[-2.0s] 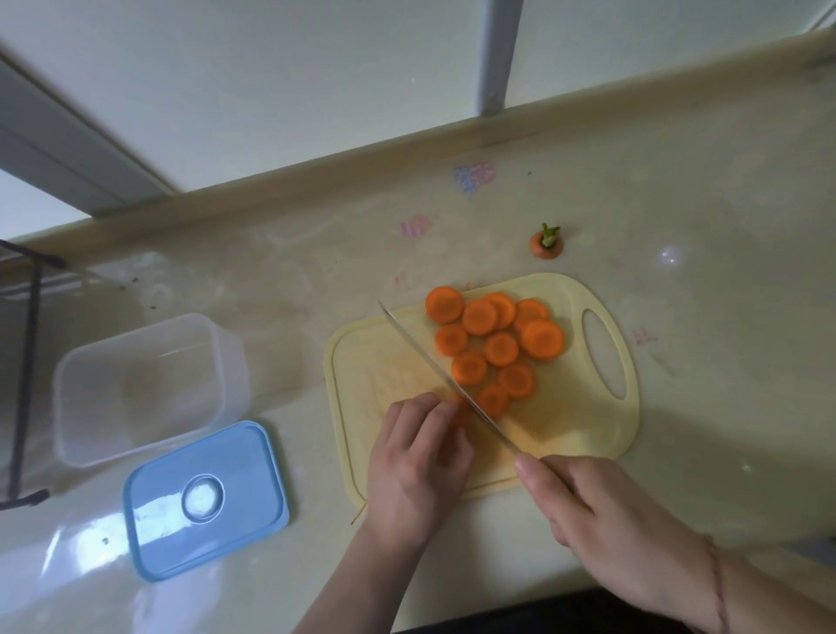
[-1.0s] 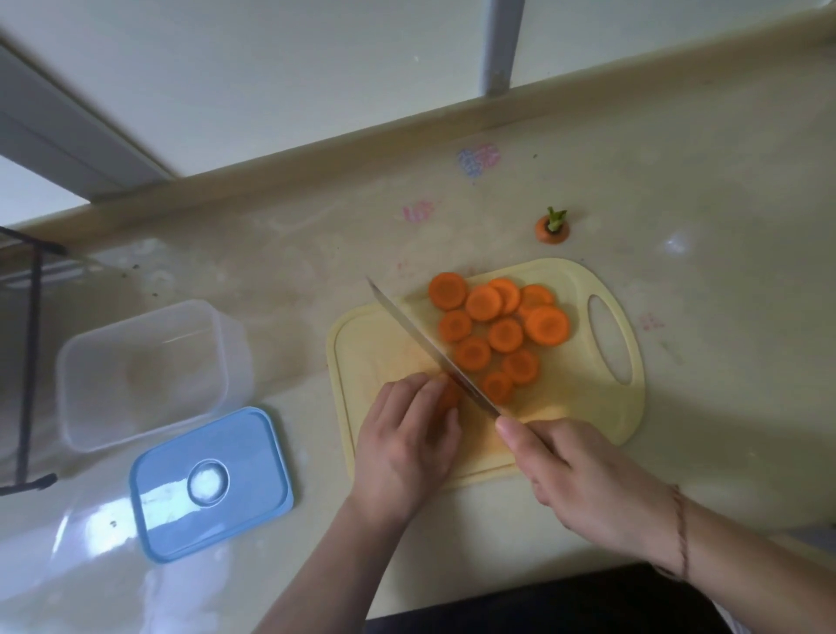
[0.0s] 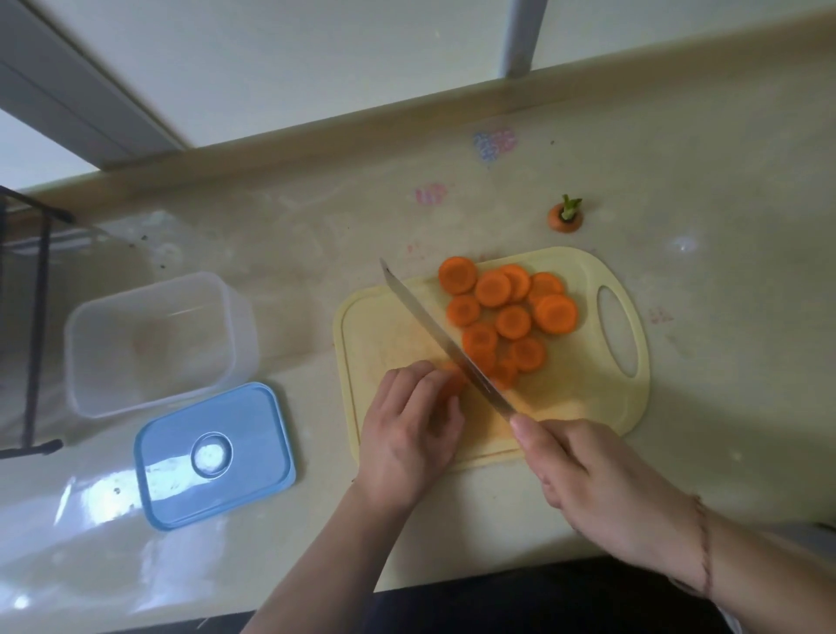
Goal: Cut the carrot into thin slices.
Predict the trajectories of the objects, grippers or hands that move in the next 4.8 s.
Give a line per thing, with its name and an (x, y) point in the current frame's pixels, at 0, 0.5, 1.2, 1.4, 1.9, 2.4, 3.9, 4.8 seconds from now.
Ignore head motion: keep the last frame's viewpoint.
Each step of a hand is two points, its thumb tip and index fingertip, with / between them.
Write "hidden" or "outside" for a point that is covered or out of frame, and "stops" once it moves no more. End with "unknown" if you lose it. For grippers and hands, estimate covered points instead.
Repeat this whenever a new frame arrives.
kitchen knife: (456, 353) (466, 382) (432, 336) (449, 353) (429, 354) (453, 383) (434, 375) (430, 383)
carrot with thin root tip: (445, 387) (443, 389) (438, 385) (435, 384) (438, 395) (437, 400) (426, 399) (425, 401)
right hand: (516, 422)/(558, 480) (536, 451)/(565, 495) (486, 390)/(524, 444) (508, 416)/(554, 475) (483, 408)/(518, 460) (516, 448)/(558, 497) (489, 433)/(538, 488) (490, 447)/(540, 496)

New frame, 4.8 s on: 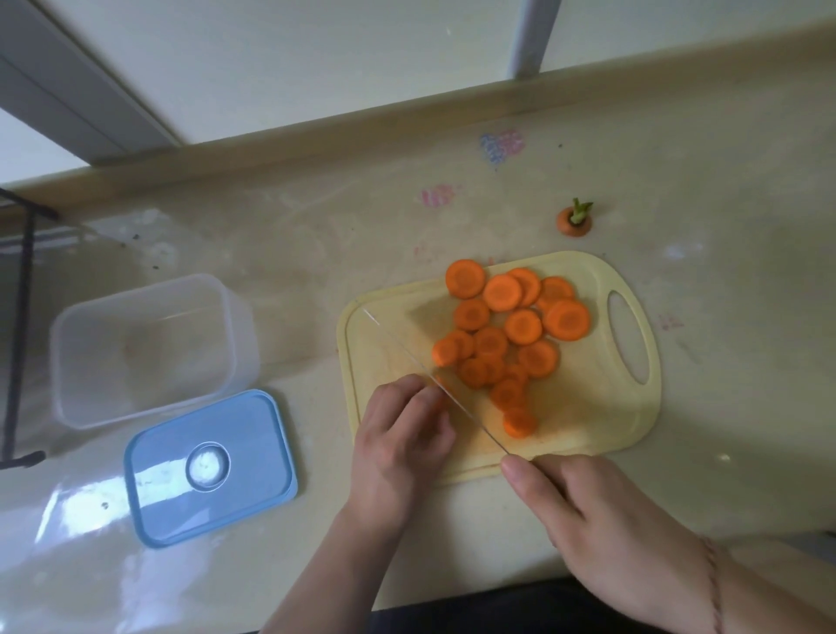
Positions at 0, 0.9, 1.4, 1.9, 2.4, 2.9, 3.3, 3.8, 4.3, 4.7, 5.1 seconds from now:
kitchen knife: (444, 391) (433, 393) (421, 378) (428, 379) (399, 355) (434, 391) (418, 373) (412, 377) (388, 351) (411, 385) (376, 354)
carrot with thin root tip: (434, 409) (430, 410) (428, 410) (429, 414) (427, 410) (428, 408) (426, 406) (425, 407) (424, 403) (421, 408) (416, 405)
left hand: (439, 405)/(443, 386) (438, 410)/(438, 386) (438, 410)/(432, 388) (444, 420)/(425, 395) (436, 412)/(429, 390) (430, 411)/(428, 394) (429, 408)/(427, 391) (426, 410)/(424, 395) (430, 414)/(424, 395) (423, 415)/(420, 401) (428, 412)/(417, 396)
right hand: (513, 460)/(560, 509) (501, 460)/(542, 508) (481, 441)/(519, 487) (485, 447)/(525, 496) (460, 408)/(501, 459) (505, 461)/(556, 502) (481, 425)/(532, 477) (482, 442)/(531, 484) (447, 401)/(483, 452) (477, 453)/(536, 500) (437, 405)/(471, 454)

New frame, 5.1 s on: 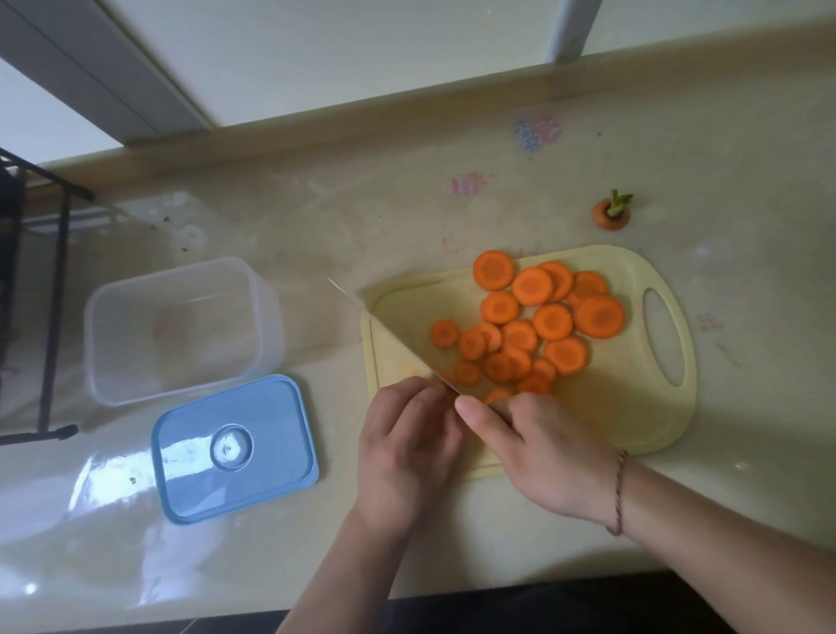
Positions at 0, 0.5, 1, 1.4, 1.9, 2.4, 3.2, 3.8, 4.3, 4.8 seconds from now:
kitchen knife: (404, 344) (423, 379) (408, 372) (405, 370) (406, 396) (385, 364) (376, 370) (385, 376) (395, 394) (382, 371)
carrot with thin root tip: (440, 397) (441, 402) (436, 405) (438, 408) (429, 416) stops
left hand: (452, 405)/(442, 389) (445, 408)/(441, 396) (443, 419)/(438, 396) (449, 421)/(442, 401) (437, 427)/(436, 410) (437, 426)/(429, 408) (432, 437)/(424, 422) stops
right hand: (466, 399)/(497, 450) (491, 447)/(541, 494) (478, 447)/(530, 494) (463, 430)/(501, 482) (472, 470)/(535, 514) (446, 425)/(472, 484) (427, 424)/(469, 480) (454, 442)/(500, 493) (465, 467)/(529, 511) (444, 428)/(491, 482)

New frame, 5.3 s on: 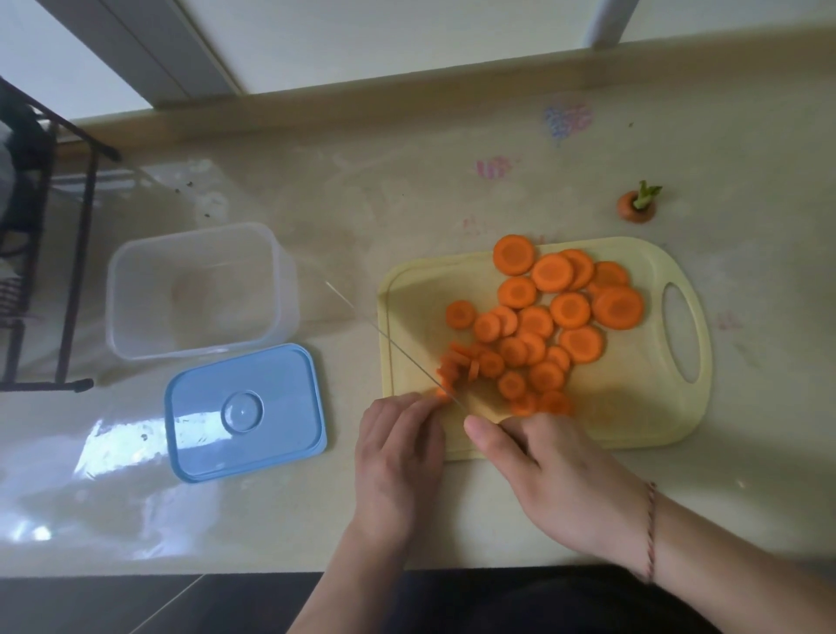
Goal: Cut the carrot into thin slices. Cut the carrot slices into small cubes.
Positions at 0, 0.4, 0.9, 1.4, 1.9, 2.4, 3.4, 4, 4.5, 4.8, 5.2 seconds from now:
kitchen knife: (406, 356) (389, 333) (393, 356) (396, 321) (457, 292) (532, 311) (729, 292) (659, 308) (635, 311) (585, 315) (537, 333)
carrot with thin root tip: (439, 396) (434, 393) (431, 398) (413, 396) (394, 324) (395, 309) (520, 209) stops
pile of round carrot slices: (550, 319) (550, 319) (550, 319) (550, 319) (550, 319) (550, 319) (537, 309) (533, 309) (526, 319) (504, 330) (479, 334)
left hand: (431, 411)/(432, 403) (427, 406)/(431, 400) (433, 416)/(424, 408) (408, 404)/(411, 385) (375, 324)/(380, 302) (391, 317)/(381, 295) (617, 431)/(608, 332) (567, 382)/(558, 296) (542, 338)/(507, 269) (528, 379)/(483, 283) (516, 371)/(471, 282)
right hand: (469, 429)/(523, 478) (442, 393)/(488, 448) (460, 428)/(511, 478) (449, 378)/(494, 438) (515, 371)/(533, 436) (598, 389)/(612, 459) (818, 380)/(816, 448) (706, 377)/(710, 444) (667, 383)/(663, 448) (628, 404)/(605, 443) (589, 414)/(574, 441)

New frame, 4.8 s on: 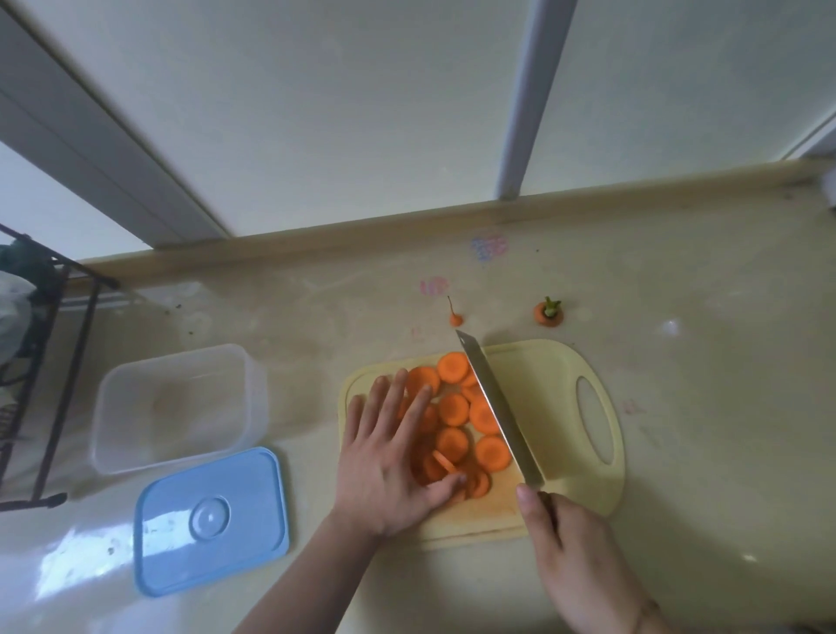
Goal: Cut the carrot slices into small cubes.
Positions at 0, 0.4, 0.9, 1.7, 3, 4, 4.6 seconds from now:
kitchen knife: (503, 413) (466, 431) (521, 418) (579, 412) (585, 477) (579, 477) (562, 469)
pile of round carrot slices: (447, 425) (425, 429) (431, 435) (420, 439) stops
small batch of carrot pieces: hidden hidden hidden (538, 439) (529, 460) (519, 453) (520, 454)
left hand: (466, 471)/(427, 384) (455, 463)/(417, 384) (438, 373)/(418, 332) (553, 455)/(538, 428) (542, 479)/(537, 463) (539, 479)/(534, 471) (533, 480)/(533, 471)
right hand: (534, 493)/(532, 528) (503, 504)/(507, 527) (556, 490)/(576, 544) (640, 469)/(676, 518) (675, 517)/(707, 520) (686, 513)/(712, 526) (644, 505)/(706, 544)

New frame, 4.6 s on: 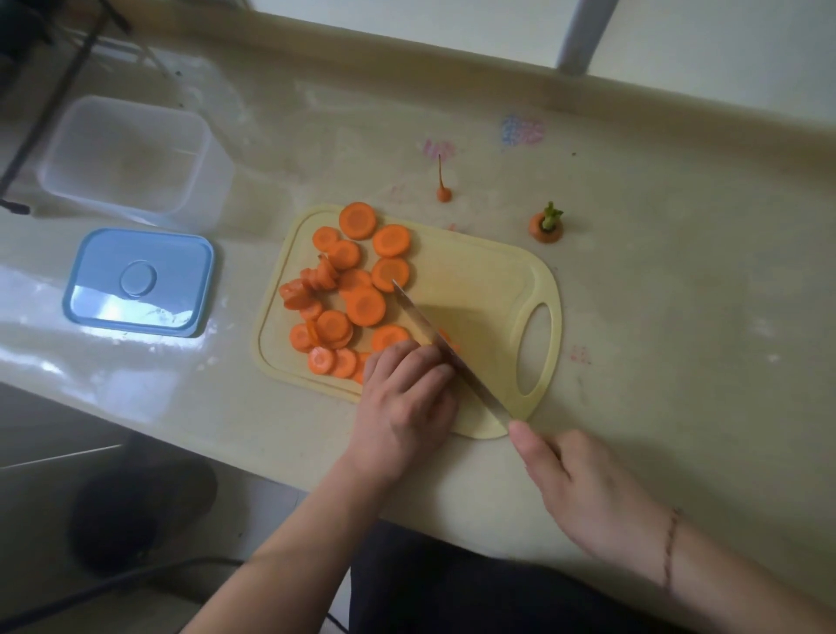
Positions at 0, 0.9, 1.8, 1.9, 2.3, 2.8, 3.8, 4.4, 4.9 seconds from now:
kitchen knife: (458, 362) (449, 365) (449, 378) (439, 370) (460, 387) (464, 390) (464, 380) (477, 374) (550, 364)
left hand: (441, 375)/(445, 368) (437, 375)/(437, 373) (431, 377)/(433, 375) (430, 377)/(434, 376) (435, 378)/(438, 376) (422, 372)/(429, 367) (431, 359)/(429, 361) (425, 364)/(430, 359) (444, 355)/(460, 342)
right hand: (514, 423)/(561, 489) (501, 423)/(552, 494) (502, 447)/(550, 507) (488, 444)/(535, 503) (518, 459)/(563, 515) (518, 461)/(563, 516) (518, 447)/(552, 510) (541, 438)/(574, 514) (607, 425)/(619, 503)

